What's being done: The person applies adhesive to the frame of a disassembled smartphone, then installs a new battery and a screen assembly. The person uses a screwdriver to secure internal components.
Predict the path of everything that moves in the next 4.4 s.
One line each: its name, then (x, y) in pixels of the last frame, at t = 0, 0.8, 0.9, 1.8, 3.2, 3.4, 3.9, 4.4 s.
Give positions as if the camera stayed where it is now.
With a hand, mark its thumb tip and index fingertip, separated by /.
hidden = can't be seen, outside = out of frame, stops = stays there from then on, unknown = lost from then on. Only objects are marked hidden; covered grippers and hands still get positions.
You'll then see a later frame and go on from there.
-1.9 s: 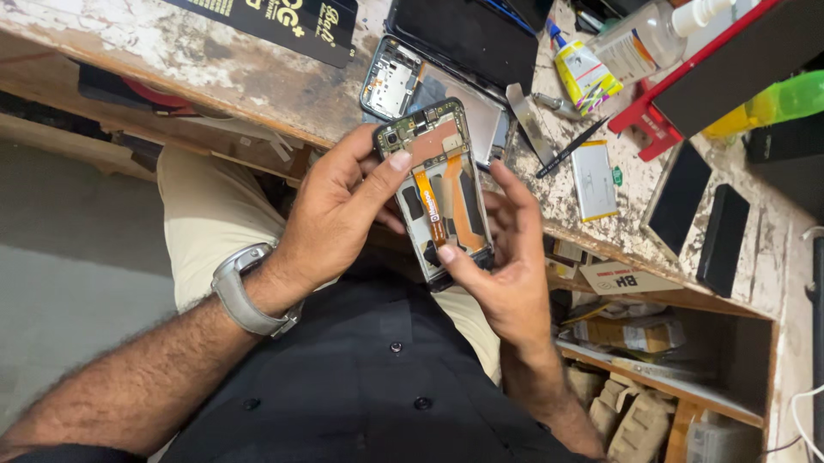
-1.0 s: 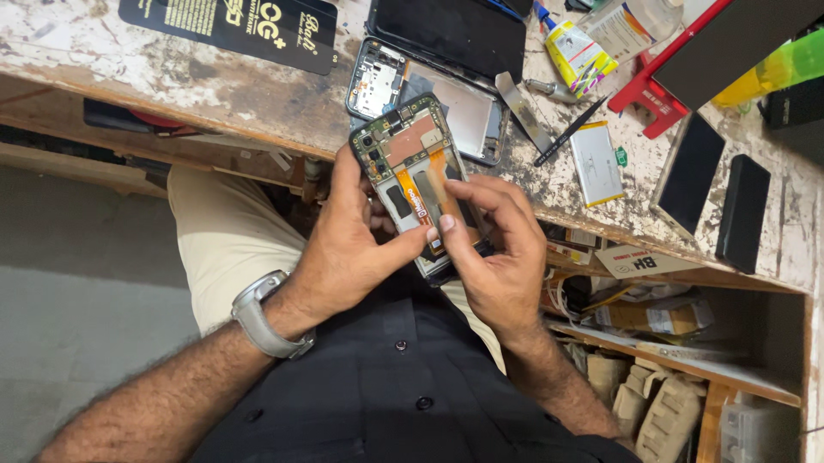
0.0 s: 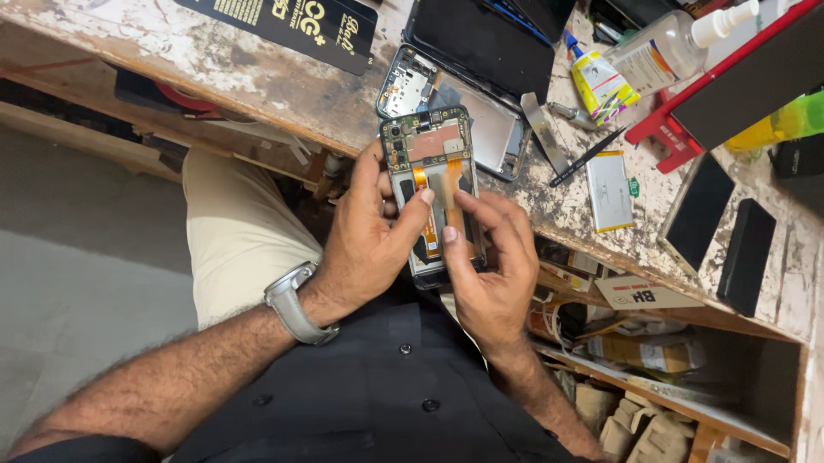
opened smartphone body with circuit board: (431, 193) (428, 201) (428, 202) (437, 199) (438, 205) (446, 196) (367, 168) (368, 153)
left hand: (426, 196)/(400, 135) (416, 181)/(400, 162) (415, 179)/(400, 164) (421, 189)/(411, 174) (408, 216)/(410, 180) (414, 205)/(420, 163) (330, 173)/(332, 126) (339, 164)/(338, 124)
right hand: (450, 233)/(461, 196) (441, 240)/(454, 203) (441, 241)/(454, 204) (439, 243)/(428, 220) (433, 250)/(462, 193) (459, 246)/(492, 187) (500, 208)/(523, 167) (599, 211)/(625, 198)

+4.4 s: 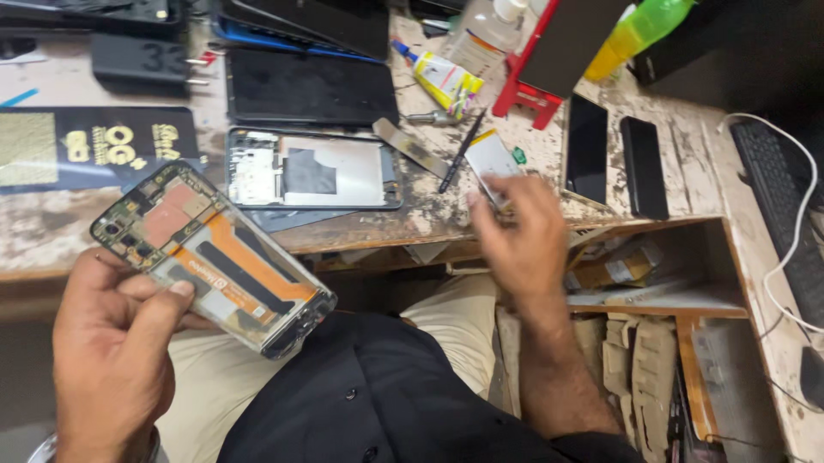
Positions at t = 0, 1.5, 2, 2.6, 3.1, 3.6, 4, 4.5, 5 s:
opened smartphone body with circuit board: (212, 257) (299, 235) (303, 242) (309, 247) (318, 249) (316, 267) (316, 270) (317, 268) (288, 297)
silver phone battery with yellow edges: (494, 165) (366, 254) (359, 263) (351, 263) (351, 268) (343, 285) (341, 286) (336, 285) (308, 317)
left hand: (182, 285)/(165, 245) (283, 276)/(266, 239) (288, 279)/(277, 238) (295, 281)/(277, 243) (300, 285)/(277, 245) (301, 294)/(277, 252) (307, 295)/(277, 253) (311, 294)/(278, 257) (267, 325)/(271, 293)
right hand: (465, 202)/(481, 180) (363, 266)/(376, 228) (350, 271)/(355, 233) (363, 258)/(363, 219) (363, 261)/(364, 245) (347, 244)/(348, 228) (344, 248)/(339, 228) (333, 246)/(335, 227) (309, 270)/(305, 246)

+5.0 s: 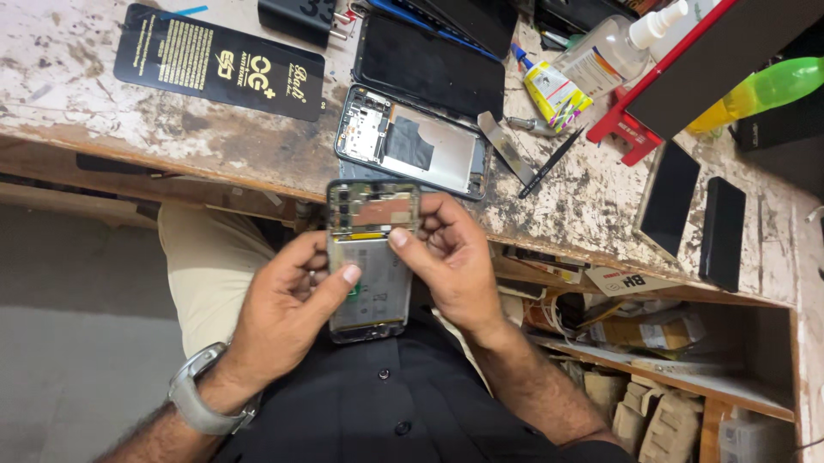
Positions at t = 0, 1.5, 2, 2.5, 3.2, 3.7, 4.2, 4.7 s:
opened smartphone body with circuit board: (372, 255) (320, 219) (399, 242) (406, 242) (391, 247) (409, 276) (390, 263) (370, 198)
silver phone battery with yellow edges: (371, 280) (324, 242) (386, 260) (394, 257) (380, 258) (393, 283) (383, 273) (374, 215)
light blue phone frame with metal plate: (411, 143) (456, 80) (438, 74) (436, 92) (430, 103) (428, 111) (464, 83) (480, 109)
left hand: (347, 275)/(356, 247) (297, 227)/(264, 149) (391, 216)/(375, 92) (418, 221)/(444, 132) (392, 224)/(415, 153) (414, 257)/(427, 131) (390, 240)/(392, 149) (352, 173)/(362, 126)
right hand: (398, 235)/(399, 212) (530, 124)/(526, 123) (521, 144)/(525, 139) (516, 158)/(522, 152) (515, 158)/(520, 152) (517, 163)/(522, 154) (548, 149)/(553, 139) (547, 180)/(548, 159)

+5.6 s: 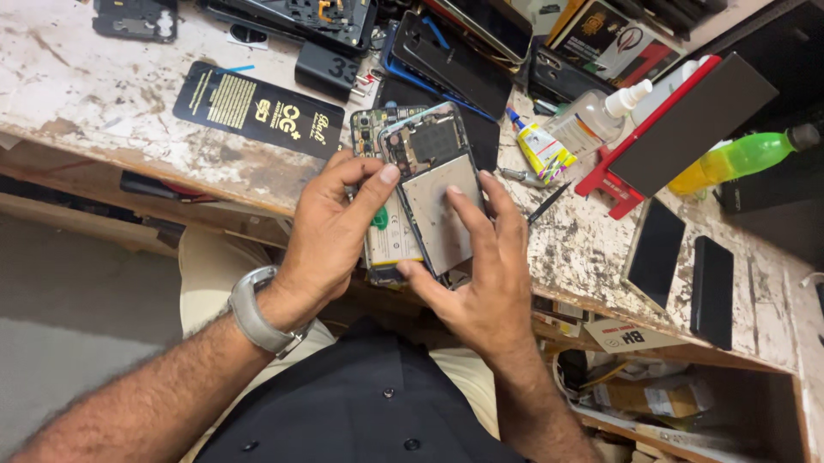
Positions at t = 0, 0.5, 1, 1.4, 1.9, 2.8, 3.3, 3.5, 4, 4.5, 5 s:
opened smartphone body with circuit board: (386, 199) (393, 194) (387, 182) (402, 186) (401, 187) (374, 166) (359, 174) (349, 175) (353, 188) (360, 225) (375, 252)
silver phone battery with yellow edges: (391, 229) (396, 210) (395, 197) hidden hidden hidden hidden hidden hidden hidden hidden
light blue phone frame with metal plate: (440, 190) (453, 183) (457, 187) (402, 186) (401, 187) (374, 166) (359, 174) (349, 175) (353, 188) (360, 225) (375, 252)
left hand: (393, 174)/(399, 184) (354, 162)/(360, 124) (318, 163)/(355, 129) (338, 181)/(358, 145) (373, 198)/(360, 144) (335, 175)/(321, 129) (316, 179)/(317, 148) (308, 183)/(306, 148) (316, 202)/(315, 165) (320, 228)/(327, 186) (336, 250)/(350, 212)
right hand: (409, 267)/(459, 191) (455, 255)/(480, 190) (468, 253)/(477, 196) (391, 251)/(410, 200) (382, 250)/(393, 203) (405, 270)/(396, 259) (396, 274)/(383, 266) (419, 254)/(400, 243) (442, 243)/(431, 236) (408, 251)/(417, 256) (416, 236)/(417, 224)

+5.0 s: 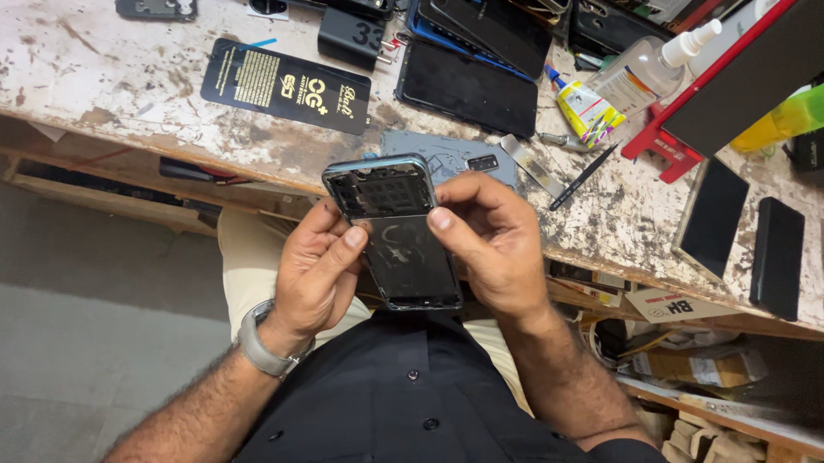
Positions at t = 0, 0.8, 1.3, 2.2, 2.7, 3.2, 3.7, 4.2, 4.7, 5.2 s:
opened smartphone body with circuit board: (397, 234) (428, 245) (439, 242) (438, 235) (426, 228) (462, 198) (476, 187) (457, 191) (370, 169) (352, 176)
light blue phone frame with metal plate: (397, 234) (428, 245) (439, 242) (438, 235) (426, 228) (462, 198) (476, 187) (457, 191) (370, 169) (352, 176)
left hand: (356, 233)/(370, 192) (397, 249)/(416, 210) (410, 240)/(429, 192) (398, 221)/(420, 228) (379, 240)/(404, 233) (398, 252)/(417, 239) (407, 269)/(418, 231) (414, 275)/(419, 215) (382, 217)/(376, 179) (362, 217)/(353, 176)
right hand: (441, 217)/(441, 204) (486, 192)/(468, 190) (486, 201)/(477, 201) (486, 197)/(480, 200) (477, 191)/(471, 193) (523, 170)/(511, 165) (535, 160)/(525, 151) (506, 152)/(494, 150) (436, 248)/(437, 221) (435, 252)/(431, 238)

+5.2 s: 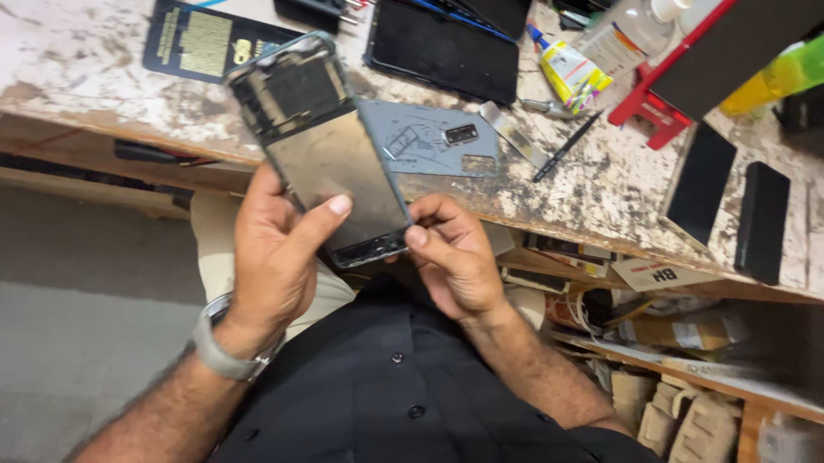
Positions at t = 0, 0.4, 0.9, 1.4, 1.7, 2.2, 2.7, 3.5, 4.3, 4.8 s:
opened smartphone body with circuit board: (322, 152) (307, 177) (327, 196) (355, 200) (374, 208) (394, 228) (346, 193) (356, 187) (382, 190) (382, 192)
light blue phone frame with metal plate: (322, 152) (307, 177) (327, 196) (355, 200) (374, 208) (394, 228) (346, 193) (356, 187) (382, 190) (382, 192)
silver precision screwdriver: (546, 107) (546, 107) (595, 99) (637, 93) (614, 115) (495, 144) (544, 97) (512, 124) (459, 180) (454, 185)
left hand: (334, 197)/(322, 152) (318, 178)/(308, 141) (337, 189)/(260, 98) (364, 199)/(339, 119) (381, 217)/(372, 141) (397, 237)/(400, 167) (357, 188)/(335, 115) (372, 187)/(361, 127) (396, 193)/(405, 172) (392, 189)/(401, 179)
right hand: (416, 232)/(412, 217) (453, 216)/(451, 197) (545, 118)/(558, 102) (672, 90)/(706, 69) (619, 101)/(612, 65) (472, 153)/(464, 162) (564, 91)/(566, 78) (511, 127)/(538, 102) (483, 184)/(526, 165) (481, 192)/(522, 172)

